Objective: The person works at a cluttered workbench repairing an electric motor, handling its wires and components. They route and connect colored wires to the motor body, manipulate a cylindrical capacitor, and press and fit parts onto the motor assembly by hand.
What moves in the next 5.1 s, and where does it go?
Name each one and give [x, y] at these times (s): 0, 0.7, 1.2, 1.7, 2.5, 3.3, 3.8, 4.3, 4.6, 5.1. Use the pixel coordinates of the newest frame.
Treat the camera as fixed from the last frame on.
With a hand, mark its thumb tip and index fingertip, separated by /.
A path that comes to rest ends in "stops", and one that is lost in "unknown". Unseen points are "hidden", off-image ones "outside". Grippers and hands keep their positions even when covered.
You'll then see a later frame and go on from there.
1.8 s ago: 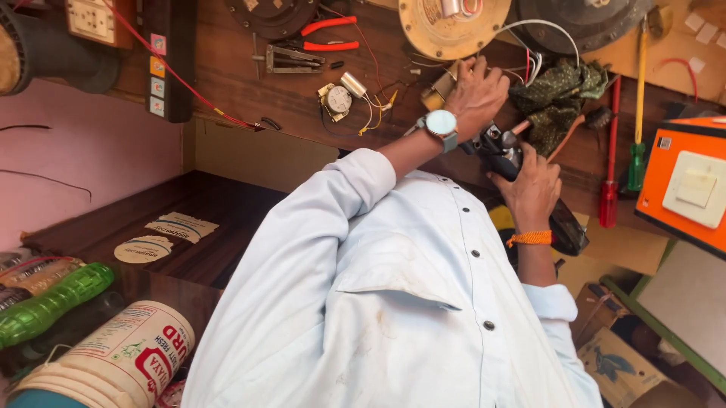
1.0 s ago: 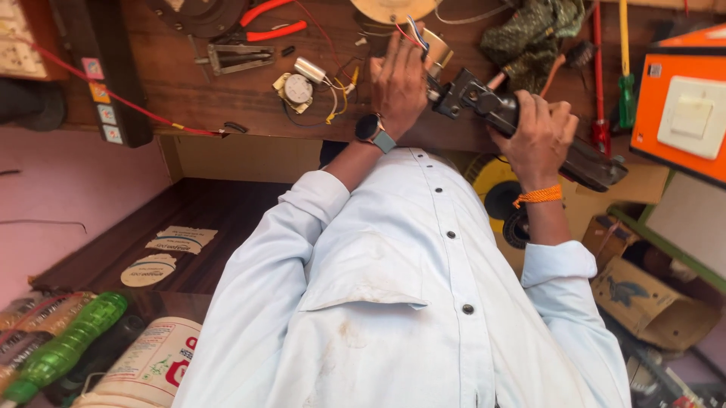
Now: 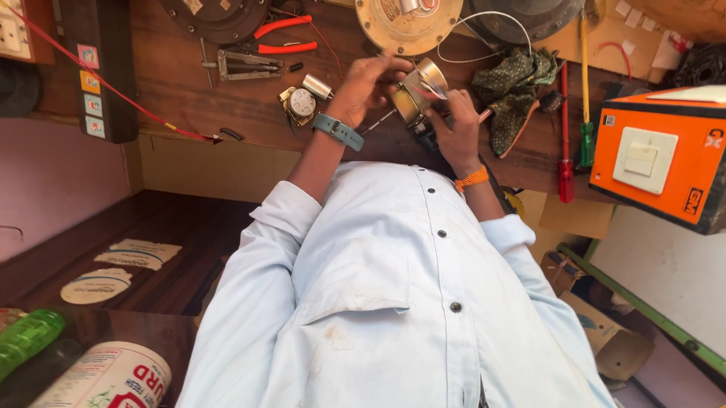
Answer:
brass-colored fan motor with wires and black mounting arm: [419, 91] [417, 79] [421, 80] [428, 72] [430, 69] [430, 68] [431, 72] [431, 76] [428, 71] [419, 85]
left hand: [388, 52]/[403, 69] [407, 61]/[401, 56] [414, 18]/[416, 15] [422, 22]/[422, 11] [408, 38]/[426, 65] [446, 59]/[442, 60] [437, 69]/[438, 67] [412, 53]/[411, 67] [414, 46]/[416, 59] [399, 54]/[404, 65]
right hand: [427, 107]/[433, 94] [409, 142]/[400, 135] [467, 36]/[462, 36] [436, 20]/[432, 20] [454, 26]/[454, 25] [447, 33]/[451, 42] [449, 29]/[447, 34] [429, 82]/[429, 77] [427, 74]/[427, 74] [430, 47]/[427, 51]

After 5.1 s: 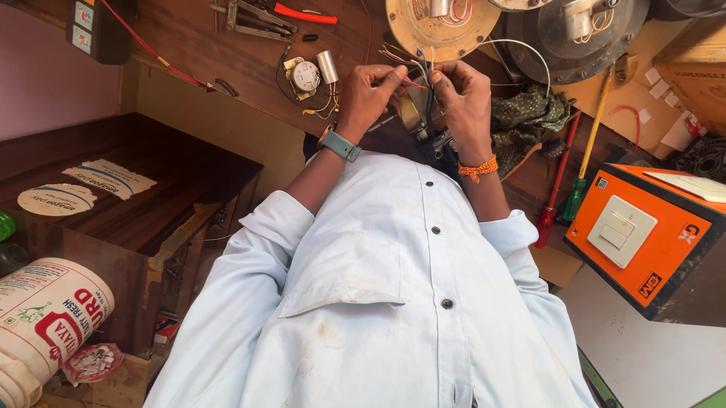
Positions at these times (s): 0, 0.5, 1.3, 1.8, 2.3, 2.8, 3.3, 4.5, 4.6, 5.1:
brass-colored fan motor with wires and black mounting arm: [415, 104] [419, 96] [419, 96] [424, 95] [419, 90] stops
left hand: [403, 68]/[407, 79] [383, 41]/[372, 27] [416, 68]/[419, 59] [423, 67]/[424, 60] [362, 18]/[364, 39] [425, 44]/[402, 38] [404, 39]/[400, 44] [398, 61]/[396, 59] [397, 59]/[396, 59] [383, 56]/[379, 54]
right hand: [435, 72]/[431, 74] [463, 68]/[456, 71] [434, 51]/[434, 53] [464, 75]/[470, 59] [471, 81]/[473, 73] [467, 80]/[461, 78] [467, 82]/[463, 83] [461, 93]/[454, 95] stops

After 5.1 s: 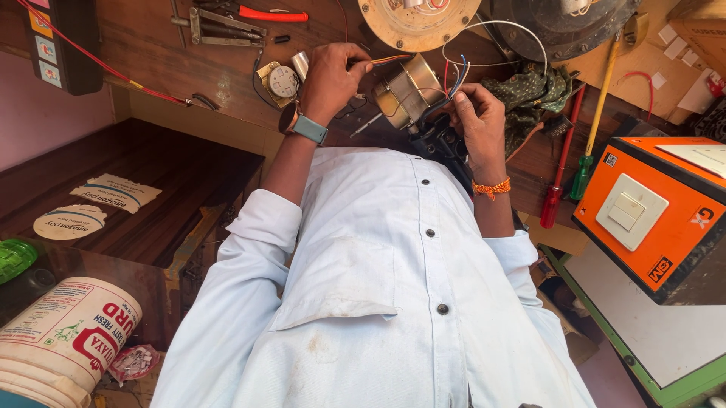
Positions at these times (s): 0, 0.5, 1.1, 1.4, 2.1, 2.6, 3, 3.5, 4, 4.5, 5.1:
brass-colored fan motor with wires and black mounting arm: [407, 92] [406, 91] [409, 90] [410, 90] [425, 90] [414, 96] [406, 97] stops
left hand: [371, 61]/[368, 59] [372, 50]/[357, 53] [374, 44]/[358, 54] [364, 45]/[350, 53] [370, 43]/[352, 51] [388, 71]/[375, 75] [363, 57]/[352, 68] [334, 60]/[335, 68] [365, 44]/[363, 45] [358, 6]/[349, 12] [386, 106]/[385, 87]
right hand: [457, 92]/[449, 95] [455, 90]/[447, 94] [466, 92]/[457, 93] [471, 93]/[461, 92] [488, 95]/[476, 94] [496, 92]/[485, 91] [476, 103]/[466, 104] [466, 96]/[456, 97] [477, 96]/[467, 95] stops

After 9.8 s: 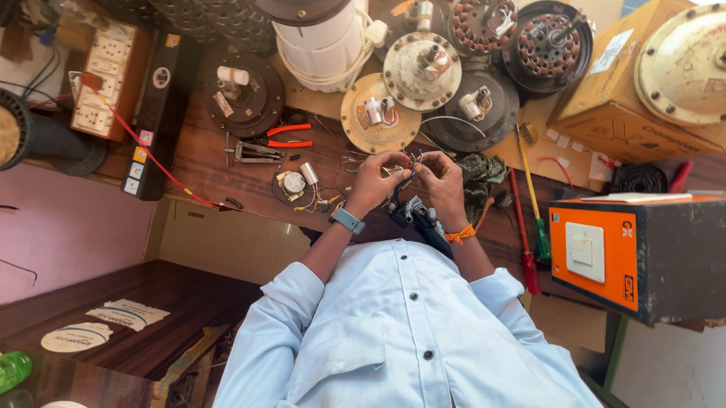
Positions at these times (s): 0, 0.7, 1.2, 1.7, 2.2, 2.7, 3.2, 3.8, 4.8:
dark green patterned rag: [481, 177] [481, 177] [481, 177] [481, 177] [465, 171] [486, 189] [598, 128] [636, 128] [508, 157]
left hand: [408, 172]/[406, 159] [420, 203]/[420, 189] [399, 176]/[400, 172] [403, 173]/[401, 171] [383, 168]/[379, 156] [470, 129]/[483, 115] [521, 148]/[555, 109] [479, 140]/[503, 144] [414, 159]/[407, 153]
right hand: [416, 166]/[418, 161] [433, 190]/[435, 189] [502, 216]/[494, 219] [468, 216]/[498, 197] [449, 186]/[474, 166] [493, 171]/[491, 166] [595, 133]/[624, 103] [639, 126]/[669, 105] [513, 200]/[508, 192]

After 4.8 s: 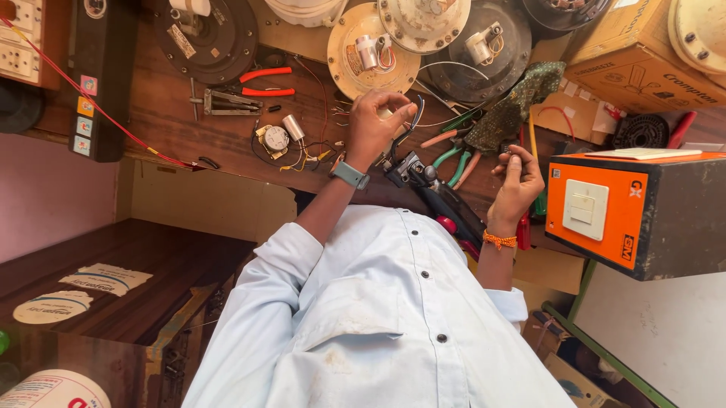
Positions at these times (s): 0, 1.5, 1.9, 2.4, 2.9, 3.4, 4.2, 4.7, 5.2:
left hand: [413, 110]/[404, 104] [410, 114]/[412, 102] [410, 98]/[411, 103] [410, 101]/[409, 107] [397, 116]/[389, 85] [412, 123]/[406, 119] [385, 107]/[389, 109] [408, 130]/[412, 122] [421, 138]/[422, 131]
right hand: [516, 155]/[510, 147] [521, 153]/[515, 146] [530, 161]/[524, 152] [530, 164]/[525, 156] [528, 169]/[523, 162] [508, 170]/[503, 162] [512, 167]/[506, 159] [517, 166]/[513, 158] [520, 165]/[515, 158]

